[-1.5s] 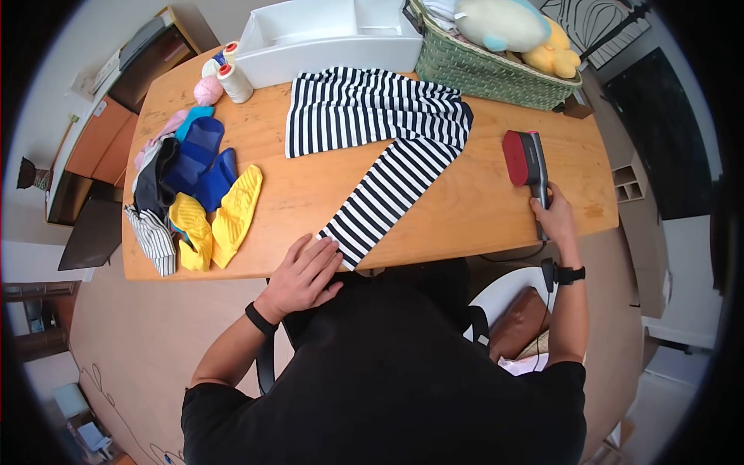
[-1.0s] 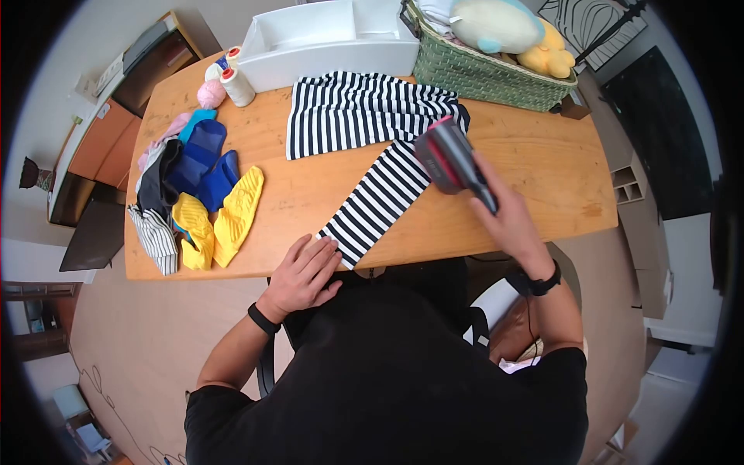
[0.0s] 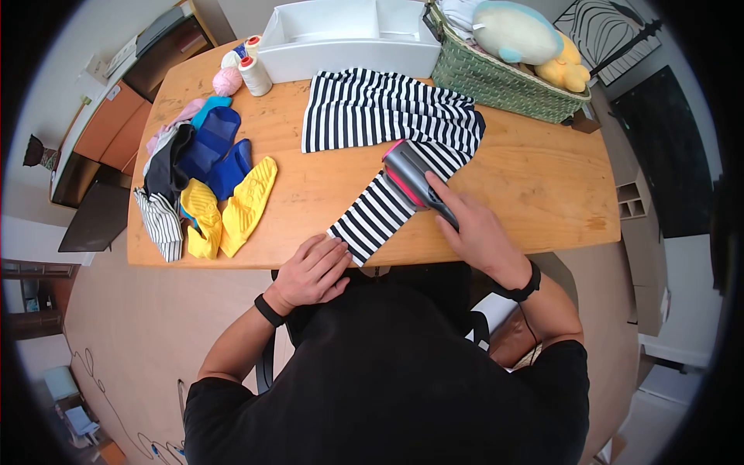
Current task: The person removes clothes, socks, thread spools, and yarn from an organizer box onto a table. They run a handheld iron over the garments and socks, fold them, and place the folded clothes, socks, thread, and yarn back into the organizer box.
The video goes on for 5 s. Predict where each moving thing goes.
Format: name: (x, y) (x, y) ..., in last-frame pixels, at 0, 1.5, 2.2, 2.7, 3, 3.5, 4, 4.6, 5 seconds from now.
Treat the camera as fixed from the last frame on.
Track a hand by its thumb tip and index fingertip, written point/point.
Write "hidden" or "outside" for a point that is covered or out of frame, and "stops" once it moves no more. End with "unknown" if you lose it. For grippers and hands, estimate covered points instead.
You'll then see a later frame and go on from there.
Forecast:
grey and red handheld iron: (416, 180) (384, 214) (369, 234) (482, 181) (533, 172) (548, 168) stops
navy and white striped long-sleeve shirt: (391, 124) (391, 124) (391, 124) (391, 124) (391, 124) (398, 127) (398, 141) (401, 170) (403, 184)
left hand: (345, 276)/(349, 254) (346, 275)/(350, 253) (345, 272)/(348, 253) (344, 269)/(349, 252) (349, 271)/(352, 251) (356, 267)/(365, 258) (447, 323)/(452, 313) (324, 238)/(330, 224) (311, 251)/(321, 243)
right hand: (446, 221)/(434, 175) (418, 257)/(401, 215) (403, 275)/(382, 237) (494, 220)/(501, 177) (537, 200)/(552, 171) (556, 188)/(561, 177) (443, 266)/(427, 245) (472, 297)/(459, 288) (487, 296)/(491, 281)

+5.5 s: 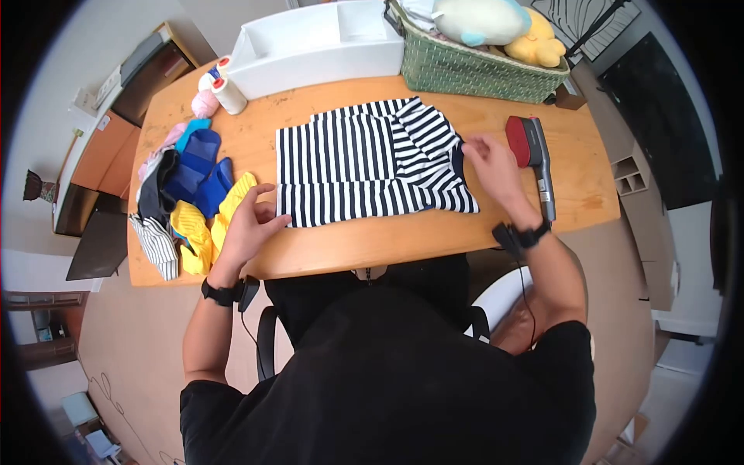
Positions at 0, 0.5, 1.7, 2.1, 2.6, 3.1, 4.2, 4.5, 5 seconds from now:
left hand: (289, 217)/(277, 189) (278, 226)/(267, 209) (303, 216)/(294, 206) (353, 282)/(335, 215) (334, 287)/(305, 221) (434, 176)/(427, 152) (379, 81)/(386, 74) (286, 204)/(299, 202) (281, 210)/(297, 205)
right hand: (465, 144)/(470, 142) (473, 198)/(476, 206) (407, 220)/(402, 183) (378, 264)/(373, 202) (400, 271)/(396, 208) (438, 255)/(451, 205) (453, 194)/(461, 182) (454, 211)/(460, 192) (463, 214)/(460, 211)

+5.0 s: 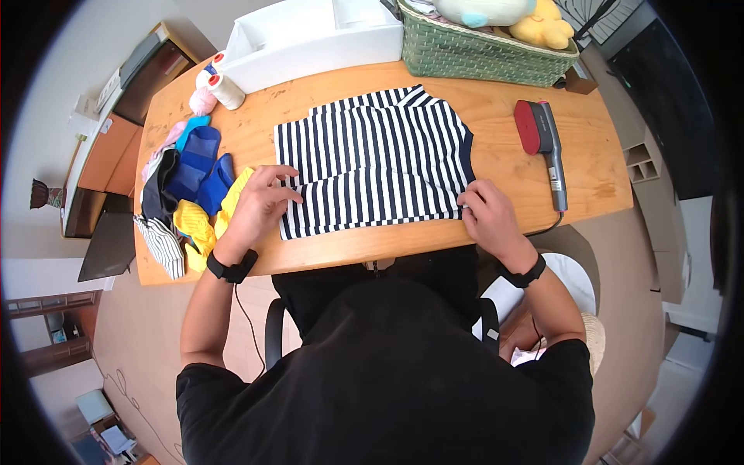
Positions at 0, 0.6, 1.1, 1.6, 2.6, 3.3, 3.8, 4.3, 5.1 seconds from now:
left hand: (281, 206)/(297, 200) (300, 205)/(290, 183) (296, 211)/(284, 186) (328, 232)/(326, 196) (295, 128)/(287, 113) (294, 122)/(290, 117) (317, 111)/(309, 104) (284, 143)/(279, 134) (346, 149)/(350, 116)
right hand: (470, 205)/(466, 203) (455, 195)/(461, 185) (453, 200)/(459, 189) (421, 202)/(418, 173) (430, 101)/(441, 88) (412, 86)/(420, 81) (423, 87)/(431, 80) (427, 94)/(435, 92) (461, 136)/(454, 128)

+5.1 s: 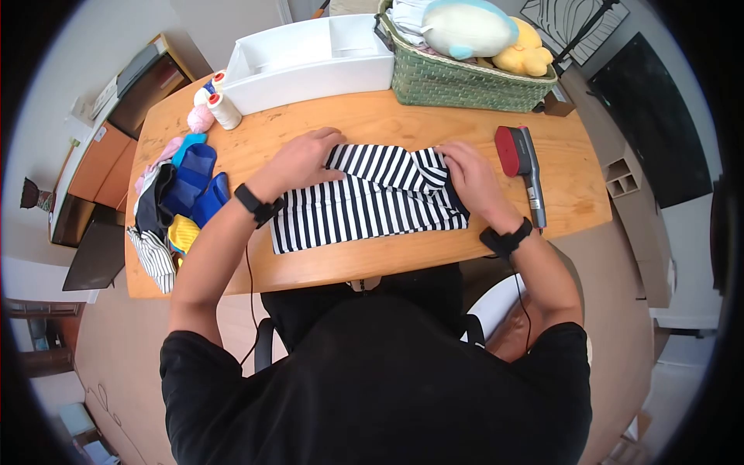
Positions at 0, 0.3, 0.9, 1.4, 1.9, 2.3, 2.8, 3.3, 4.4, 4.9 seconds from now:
left hand: (339, 173)/(343, 141) (338, 160)/(353, 143) (324, 214)/(328, 193) (343, 262)/(367, 230) (351, 266)/(365, 250) (323, 225)/(324, 227) (289, 188)/(280, 193) (274, 196)/(261, 180) (279, 211)/(283, 199) (302, 222)/(305, 206)
right hand: (446, 161)/(439, 154) (441, 154)/(437, 139) (439, 150)/(438, 140) (439, 186)/(425, 178) (436, 181)/(428, 176) (436, 172)/(431, 168) (419, 153)/(424, 151) (429, 158)/(426, 142) (425, 171)/(418, 166) (428, 168)/(421, 159)

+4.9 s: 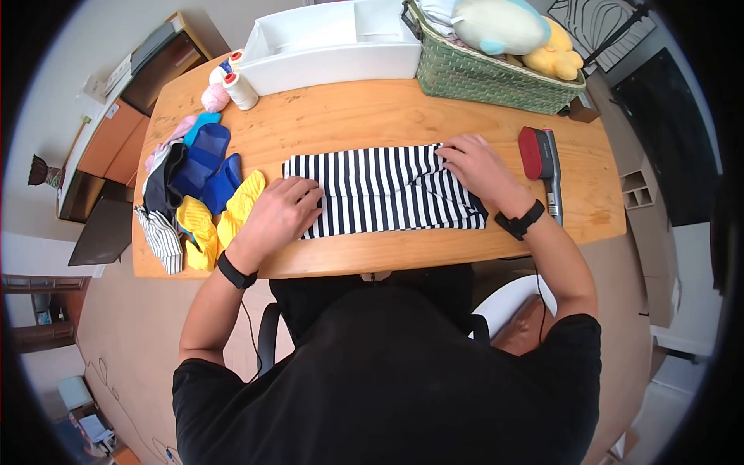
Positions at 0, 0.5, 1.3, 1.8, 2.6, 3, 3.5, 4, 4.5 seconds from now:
left hand: (317, 210)/(320, 194) (343, 214)/(349, 198) (427, 164)/(424, 162) (424, 169)/(422, 166) (321, 190)/(318, 169) (300, 204)/(306, 190) (309, 204)/(306, 192) (345, 245)/(312, 179) (302, 180)/(294, 164)
right hand: (451, 163)/(443, 154) (447, 170)/(446, 165) (438, 196)/(438, 174) (448, 185)/(453, 159) (457, 158)/(456, 140) (470, 151)/(465, 142) (465, 153)/(459, 142) (411, 213)/(412, 159) (454, 154)/(457, 149)

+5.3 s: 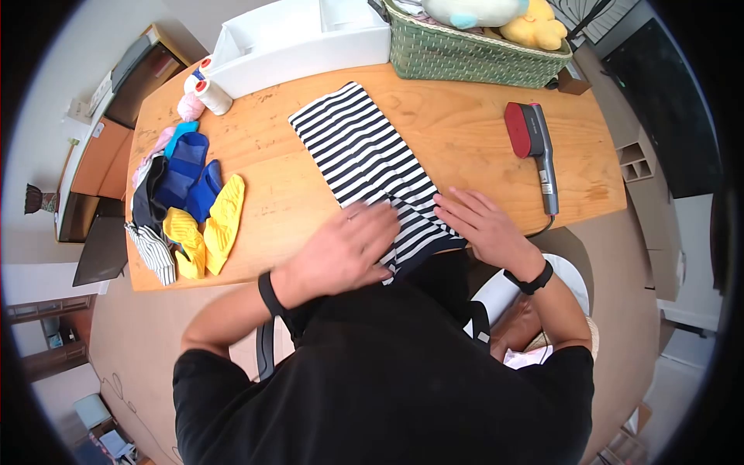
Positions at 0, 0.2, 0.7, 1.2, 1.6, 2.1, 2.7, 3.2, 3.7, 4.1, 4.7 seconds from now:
navy and white striped long-sleeve shirt: (374, 176) (374, 179) (373, 192) (364, 178) (364, 175) (361, 176) (364, 210) (364, 206) (362, 160) stops
left hand: (382, 271)/(400, 226) (373, 270)/(389, 242) (345, 277)/(361, 261) (329, 208)/(334, 213) (329, 204)/(323, 213) (342, 246)/(339, 213) (336, 279)/(339, 256) (333, 263)/(339, 246) (331, 144)/(330, 145) (321, 181)/(315, 181) (320, 178)/(320, 185)
right hand: (474, 225)/(442, 204) (476, 235)/(437, 214) (448, 256)/(429, 245) (414, 187)/(408, 185) (413, 188)/(423, 185) (417, 228)/(400, 196) (414, 266)/(400, 240) (419, 249)/(401, 231) (390, 137)/(396, 143) (410, 165)/(415, 165) (409, 167)/(419, 173)

